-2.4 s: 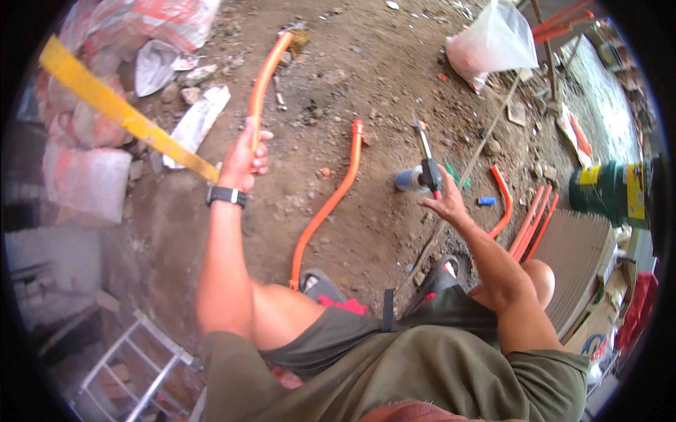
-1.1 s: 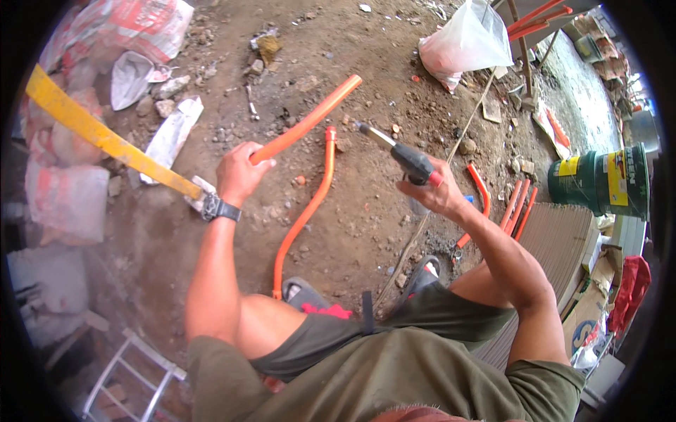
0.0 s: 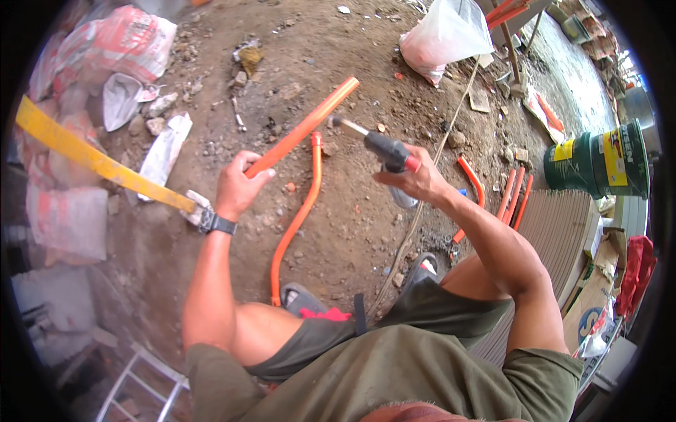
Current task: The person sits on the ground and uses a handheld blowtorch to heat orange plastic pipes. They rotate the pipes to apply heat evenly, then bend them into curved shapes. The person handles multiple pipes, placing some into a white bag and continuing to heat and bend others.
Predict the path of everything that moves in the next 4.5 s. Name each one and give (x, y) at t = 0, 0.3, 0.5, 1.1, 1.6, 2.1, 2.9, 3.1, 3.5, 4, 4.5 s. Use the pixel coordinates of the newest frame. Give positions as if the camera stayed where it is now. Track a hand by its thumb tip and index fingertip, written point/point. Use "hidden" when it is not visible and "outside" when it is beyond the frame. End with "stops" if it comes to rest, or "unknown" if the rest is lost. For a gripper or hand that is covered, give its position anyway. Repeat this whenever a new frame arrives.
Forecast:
slightly curved orange plastic pipe: (296, 135) (297, 137) (297, 134) (299, 129) (299, 131) (301, 134) (304, 137) (302, 134) (303, 136) (299, 137) (272, 121)
blowtorch with gas canister: (393, 161) (394, 159) (405, 153) (402, 153) (404, 154) (403, 153) (412, 146) (396, 157) (404, 150) (411, 147) (405, 145)
left hand: (269, 172)/(259, 163) (272, 173)/(261, 164) (271, 170)/(262, 163) (272, 164)/(269, 170) (274, 169)/(270, 168) (271, 172)/(265, 161) (269, 166)/(264, 154) (265, 166)/(260, 153) (271, 167)/(264, 156) (285, 177)/(280, 170) (278, 152)/(285, 151)
right hand: (377, 179)/(380, 159) (378, 174)/(385, 157) (385, 165)/(395, 154) (383, 165)/(391, 155) (386, 169)/(394, 158) (384, 166)/(389, 152) (393, 159)/(399, 145) (383, 174)/(383, 151) (391, 164)/(394, 151) (393, 157)/(403, 150) (388, 159)/(396, 146)

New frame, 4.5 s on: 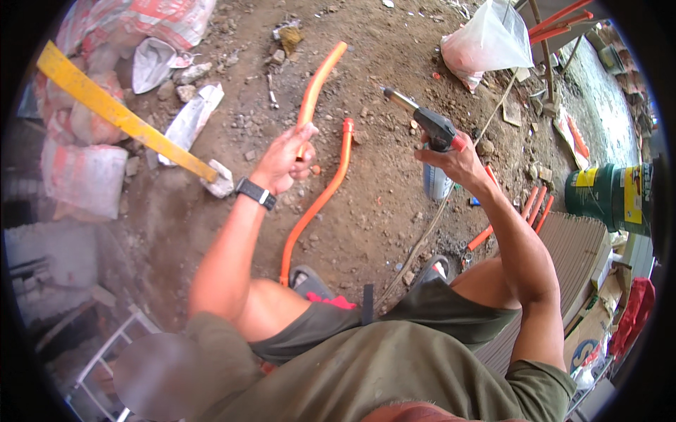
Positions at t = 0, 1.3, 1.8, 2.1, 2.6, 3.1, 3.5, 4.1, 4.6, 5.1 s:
slightly curved orange plastic pipe: (309, 100) (344, 109) (345, 107) (344, 107) (350, 107) (353, 108) (350, 108) (351, 117) (326, 138) (335, 146)
blowtorch with gas canister: (437, 143) (405, 165) (422, 154) (425, 149) (411, 164) (418, 159) (409, 168) (431, 156) (434, 173) (445, 153)
left hand: (311, 132)/(318, 132) (339, 145)/(329, 145) (339, 142)/(337, 147) (336, 142)/(337, 147) (341, 145)/(339, 151) (331, 146)/(319, 136) (330, 145)/(318, 136) (330, 153)/(320, 150) (289, 156)/(288, 165) (264, 156)/(271, 177)
right hand: (419, 154)/(428, 143) (397, 185)/(398, 161) (405, 178)/(407, 153) (409, 171)/(409, 141) (402, 182)/(397, 151) (403, 179)/(405, 153) (397, 188)/(402, 165) (416, 173)/(421, 158) (425, 195)/(418, 166) (427, 163)/(428, 148)

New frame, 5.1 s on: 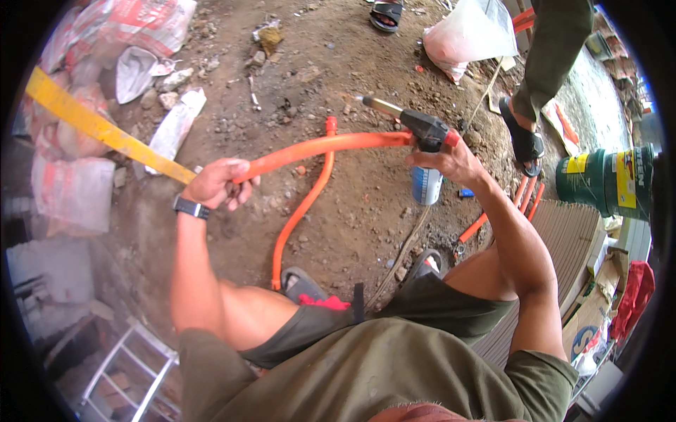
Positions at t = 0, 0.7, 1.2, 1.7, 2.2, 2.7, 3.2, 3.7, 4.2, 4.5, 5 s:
slightly curved orange plastic pipe: (315, 147) (310, 160) (328, 190) (322, 193) (309, 169) (293, 133) (294, 129) (293, 127) (297, 124) (294, 125) (296, 131)
blowtorch with gas canister: (428, 147) (419, 148) (409, 162) (406, 166) (403, 153) (396, 159) (405, 152) (394, 157) (401, 154) (404, 152) (395, 159)
left hand: (244, 162)/(254, 182) (278, 185)/(275, 193) (342, 196)/(328, 203) (333, 199)/(322, 209) (286, 200)/(274, 203) (263, 174)/(251, 166) (257, 171)/(247, 159) (265, 170)/(252, 164) (269, 167)/(257, 166) (268, 165)/(257, 160) (258, 164)/(250, 152)
right hand: (410, 159)/(411, 143) (401, 155)/(401, 134) (387, 170)/(390, 149) (385, 175)/(384, 154) (382, 161)/(382, 143) (379, 174)/(393, 164) (383, 162)/(397, 156) (377, 172)/(388, 162) (380, 166)/(393, 156) (384, 161)/(395, 155) (376, 170)/(388, 161)

